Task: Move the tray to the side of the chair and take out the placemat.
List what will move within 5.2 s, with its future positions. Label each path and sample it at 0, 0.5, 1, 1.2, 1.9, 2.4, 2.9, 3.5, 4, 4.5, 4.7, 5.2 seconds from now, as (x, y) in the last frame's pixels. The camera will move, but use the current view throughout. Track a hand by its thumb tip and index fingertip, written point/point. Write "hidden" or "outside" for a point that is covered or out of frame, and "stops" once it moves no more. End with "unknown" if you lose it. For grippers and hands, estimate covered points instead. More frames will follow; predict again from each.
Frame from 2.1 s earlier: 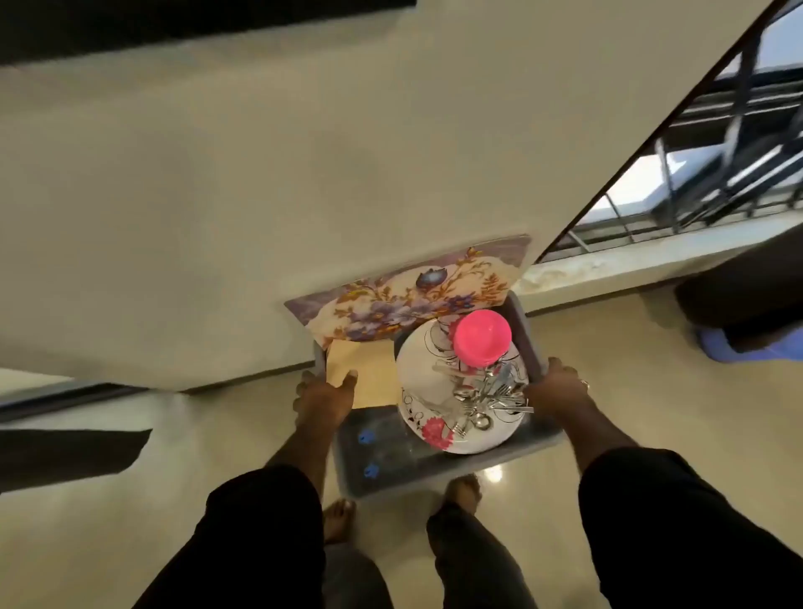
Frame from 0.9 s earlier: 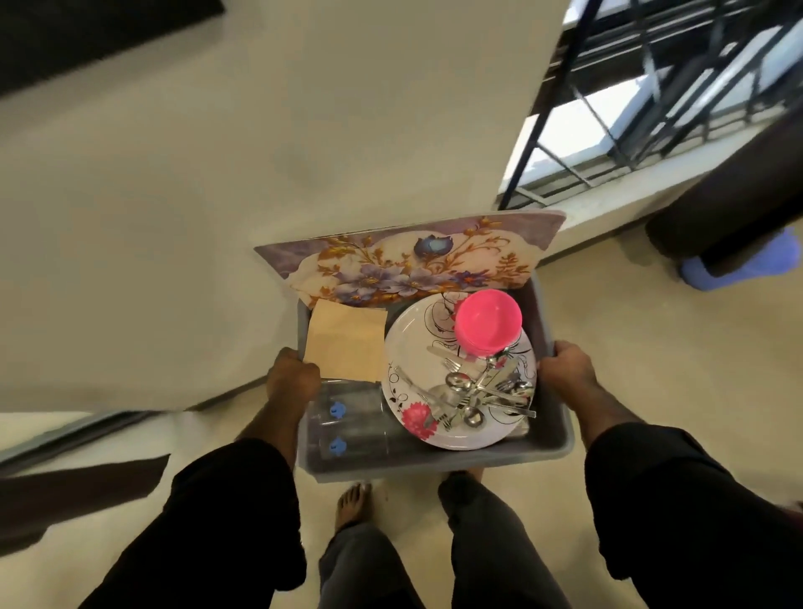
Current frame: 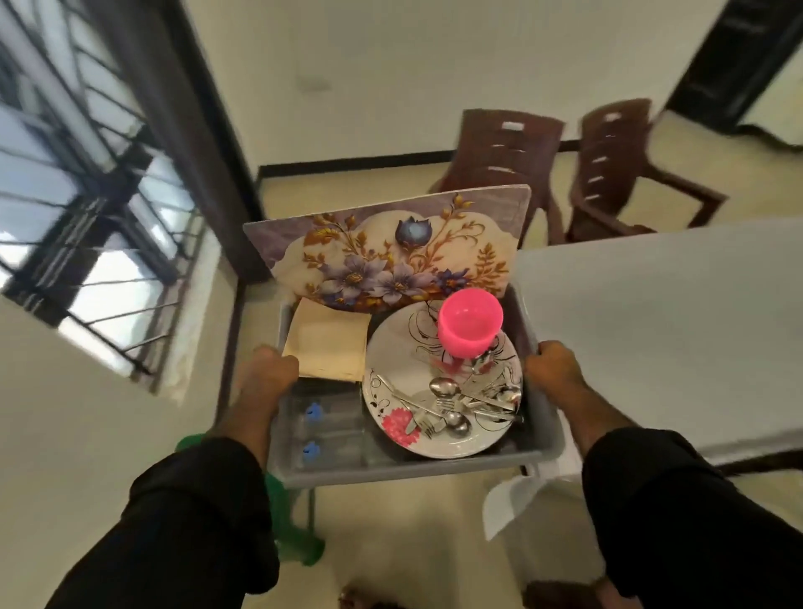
grey plastic tray with dishes: (412, 383) (684, 515) outside outside outside outside stops
floral placemat: (389, 254) (762, 359) outside outside outside outside outside outside (577, 410) (594, 366) (609, 354) (604, 342)
left hand: (288, 365)/(280, 364) (558, 402)/(540, 391) (757, 538)/(735, 521) (762, 557)/(739, 546) (683, 554)/(671, 535) outside outside outside (553, 381)/(536, 364) (557, 331)/(556, 323) (572, 320)/(573, 314) (572, 311)/(575, 304)
right hand: (527, 363)/(531, 366) outside outside outside outside outside outside outside (635, 483)/(634, 475) (639, 447)/(639, 441) (660, 450)/(653, 445) (665, 450)/(666, 444)

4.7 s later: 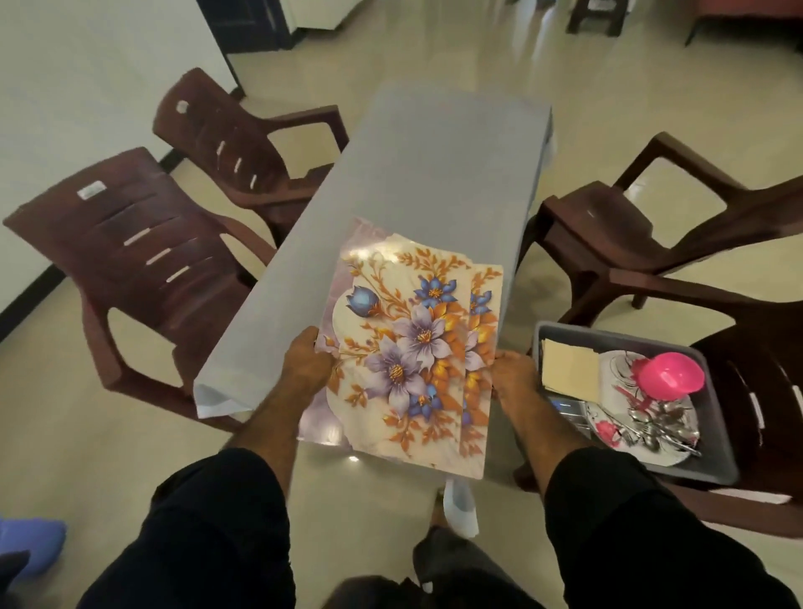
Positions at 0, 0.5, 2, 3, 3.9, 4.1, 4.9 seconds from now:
floral placemat: hidden hidden (335, 269) (390, 279) (368, 289) (344, 294) (338, 305)
floral placemat: (391, 342) (378, 327) (266, 240) (205, 207) (208, 214) (200, 216) (196, 236)
floral placemat: hidden hidden hidden (212, 222) (211, 226) (203, 229) (196, 249)
left hand: (339, 350)/(334, 343) (331, 331)/(328, 321) (220, 253)/(226, 249) (177, 224)/(167, 215) (176, 216)/(175, 214) (167, 218)/(165, 214) (160, 236)/(162, 229)
right hand: (487, 366)/(481, 366) (488, 357)/(485, 354) (363, 260)/(361, 254) (336, 321)/(332, 317) (288, 320)/(320, 299) (274, 324)/(307, 299) (258, 351)/(295, 317)

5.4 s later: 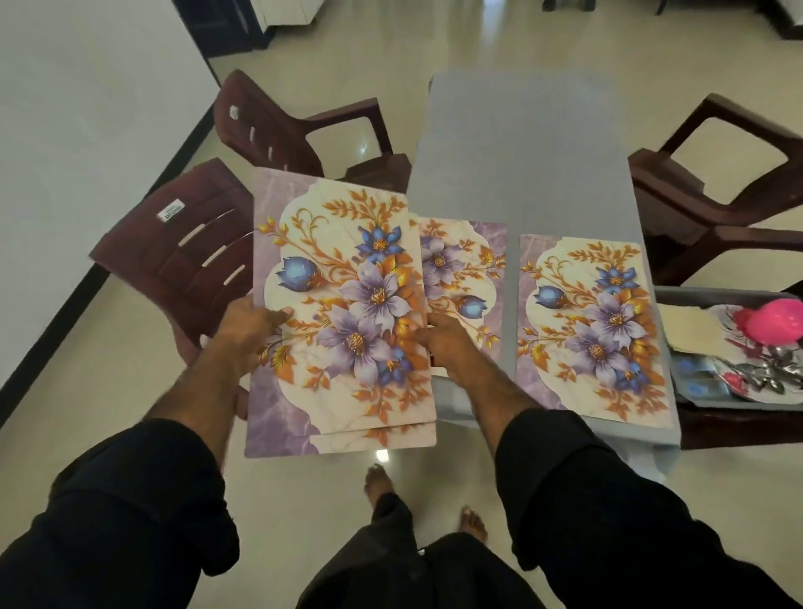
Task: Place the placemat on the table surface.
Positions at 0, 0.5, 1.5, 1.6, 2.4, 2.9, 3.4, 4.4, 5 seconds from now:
floral placemat: (340, 308) (197, 398) outside outside (5, 194) (79, 98) (166, 43) outside outside
floral placemat: (341, 324) (203, 414) outside outside outside (74, 107) (162, 51) outside outside
left hand: (295, 317)/(294, 310) (144, 454)/(142, 426) outside outside outside (40, 99)/(49, 105) (144, 46)/(149, 50) outside outside
right hand: (405, 331)/(406, 327) (276, 385)/(270, 384) (8, 377)/(24, 371) outside/(4, 344) (36, 203)/(49, 202) (96, 104)/(110, 110) (169, 46)/(184, 58) (341, 5)/(348, 11) (423, 5)/(426, 18)

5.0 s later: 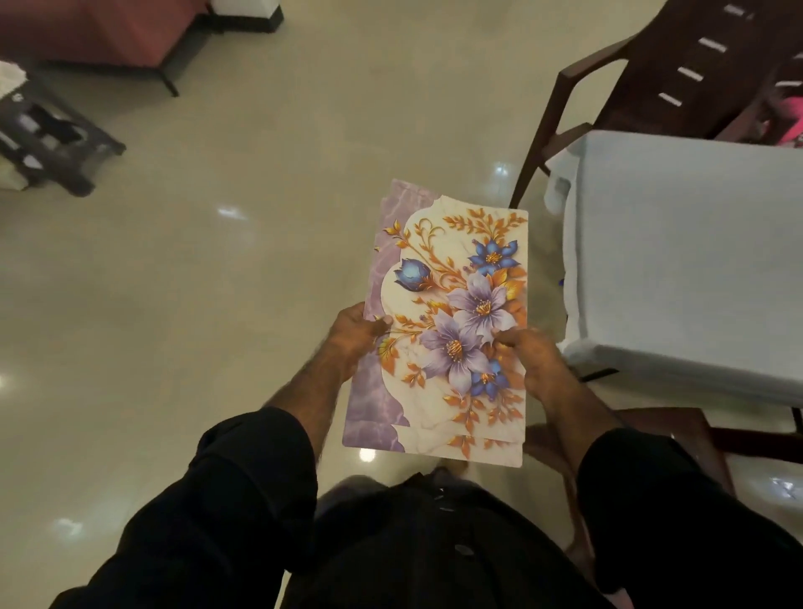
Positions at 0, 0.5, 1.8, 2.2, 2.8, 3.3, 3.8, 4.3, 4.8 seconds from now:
floral placemat: (445, 311) (554, 181) (721, 288) (712, 283) stops
floral placemat: (438, 328) (516, 193) (689, 196) (751, 143) outside (716, 171) (732, 166) (742, 167) (718, 162)
left hand: (390, 321)/(391, 315) (485, 160)/(491, 160) (707, 160)/(713, 169) (798, 87)/outside outside (624, 156)/(655, 152) (653, 153)/(677, 148) (665, 150)/(687, 147) (641, 147)/(664, 144)
right hand: (490, 332)/(491, 333) (595, 205)/(595, 210) (643, 262)/(685, 278) (771, 186)/outside outside (649, 208)/(670, 228) (662, 187)/(685, 202) (677, 181)/(695, 206) (648, 181)/(671, 197)

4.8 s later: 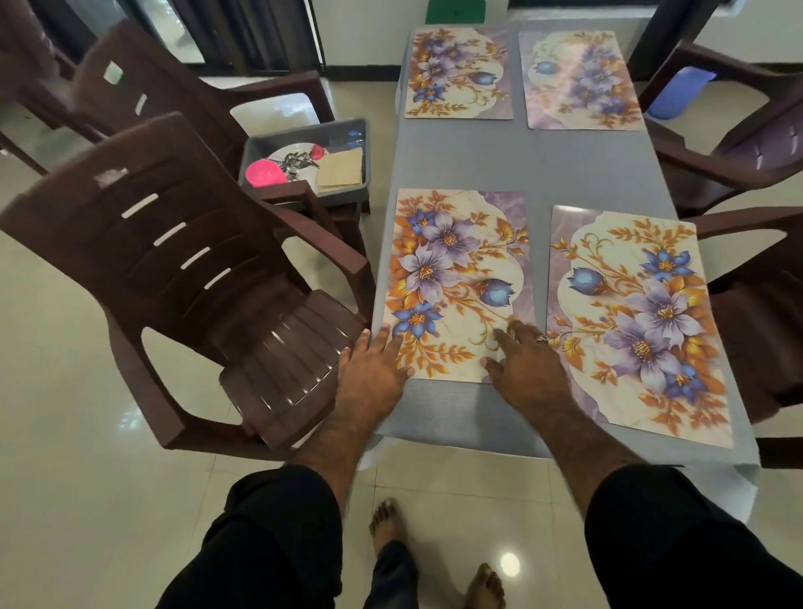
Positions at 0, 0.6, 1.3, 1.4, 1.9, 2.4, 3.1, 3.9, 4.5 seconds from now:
floral placemat: (635, 316) (634, 314) (625, 293) (629, 295) (636, 311) (632, 318) (628, 321) (629, 323) (631, 329)
floral placemat: (457, 281) (463, 282) (469, 270) (469, 270) (469, 270) (469, 270) (469, 270) (473, 273) (473, 276)
left hand: (414, 362)/(398, 329) (503, 353)/(483, 321) (609, 354)/(589, 310) (613, 357)/(592, 312) (605, 373)/(588, 327) (609, 387)/(594, 330) (610, 393)/(593, 330) (520, 342)/(487, 311) (522, 345)/(487, 315)
right hand: (482, 361)/(498, 333) (615, 370)/(619, 347) (646, 345)/(647, 313) (652, 346)/(651, 314) (662, 365)/(658, 326) (694, 376)/(681, 347) (685, 379)/(674, 346) (619, 377)/(625, 330) (617, 385)/(625, 335)

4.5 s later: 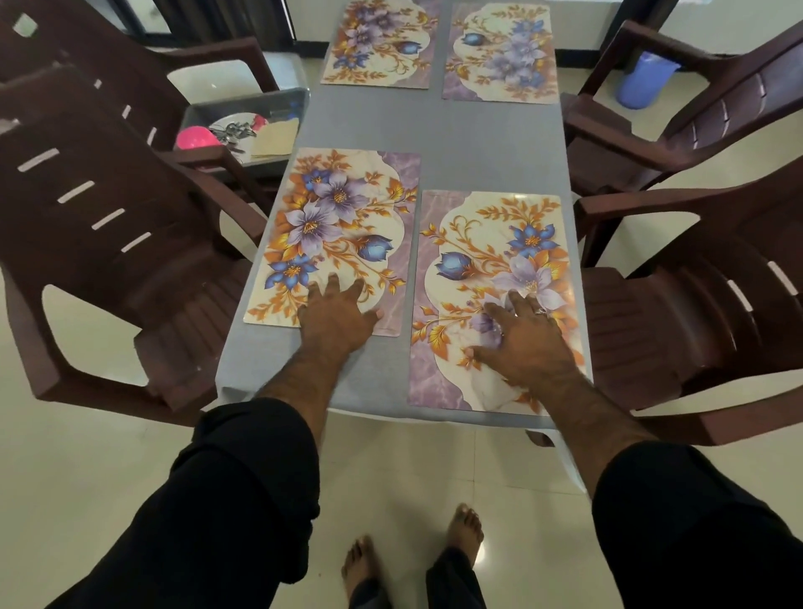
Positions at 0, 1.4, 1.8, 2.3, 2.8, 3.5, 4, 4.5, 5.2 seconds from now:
floral placemat: (497, 296) (500, 297) (500, 297) (500, 297) (500, 297) (500, 297) (498, 296) (509, 297) (477, 311)
left hand: (383, 307)/(358, 279) (378, 321)/(361, 290) (283, 306)/(279, 284) (281, 296)/(279, 268) (275, 291)/(266, 255) (285, 413)/(275, 355) (465, 386)/(454, 340) (469, 384)/(463, 336) (242, 413)/(228, 355)
right hand: (464, 347)/(487, 301) (463, 333)/(471, 305) (341, 313)/(363, 281) (333, 300)/(365, 272) (335, 295)/(364, 265) (346, 395)/(364, 348) (536, 385)/(545, 355) (538, 384)/(544, 352) (309, 396)/(325, 351)

